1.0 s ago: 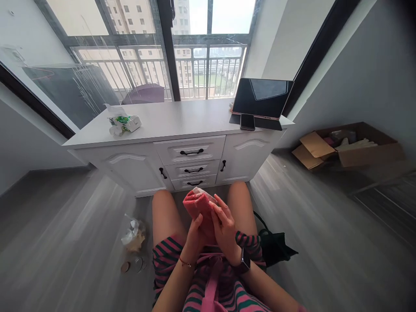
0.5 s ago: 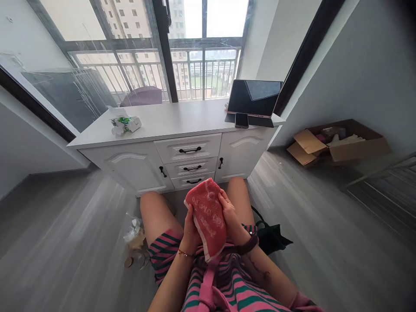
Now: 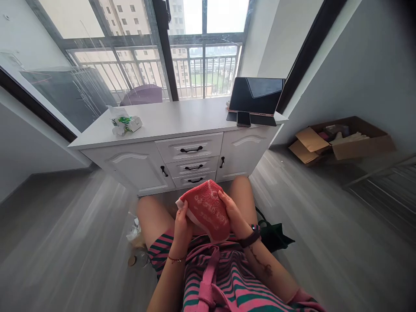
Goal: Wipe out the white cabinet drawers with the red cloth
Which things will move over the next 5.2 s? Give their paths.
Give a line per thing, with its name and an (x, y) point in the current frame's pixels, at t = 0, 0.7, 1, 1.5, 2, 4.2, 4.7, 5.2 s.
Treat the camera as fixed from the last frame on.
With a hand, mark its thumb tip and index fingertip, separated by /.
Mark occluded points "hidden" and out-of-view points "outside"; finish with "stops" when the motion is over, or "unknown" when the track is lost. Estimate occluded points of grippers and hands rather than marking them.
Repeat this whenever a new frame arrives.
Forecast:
red cloth: (206, 209) (205, 207) (213, 203) (202, 199) (204, 194) (215, 200) (221, 195) (220, 183)
white drawer with black handle: (191, 147) (191, 147) (191, 147) (191, 147) (191, 147) (189, 150) (190, 159) (192, 170)
left hand: (187, 201)/(190, 198) (186, 196)/(182, 193) (196, 198)/(193, 193) (202, 197)/(198, 190) (202, 187)/(197, 183) (187, 152)/(187, 152) (190, 162)/(187, 164) (192, 173)/(191, 175)
right hand: (218, 193)/(212, 191) (213, 194)/(209, 192) (212, 190)/(209, 187) (203, 187)/(201, 188) (206, 182)/(202, 180) (222, 188)/(212, 193) (223, 180)/(217, 186) unknown

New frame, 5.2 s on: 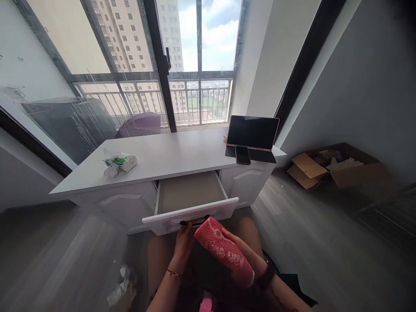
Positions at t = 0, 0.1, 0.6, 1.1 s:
red cloth: (226, 244) (225, 241) (210, 183) hidden
left hand: (192, 222)/(191, 224) (192, 226)/(191, 226) (191, 231)/(192, 229) (191, 232)/(192, 232)

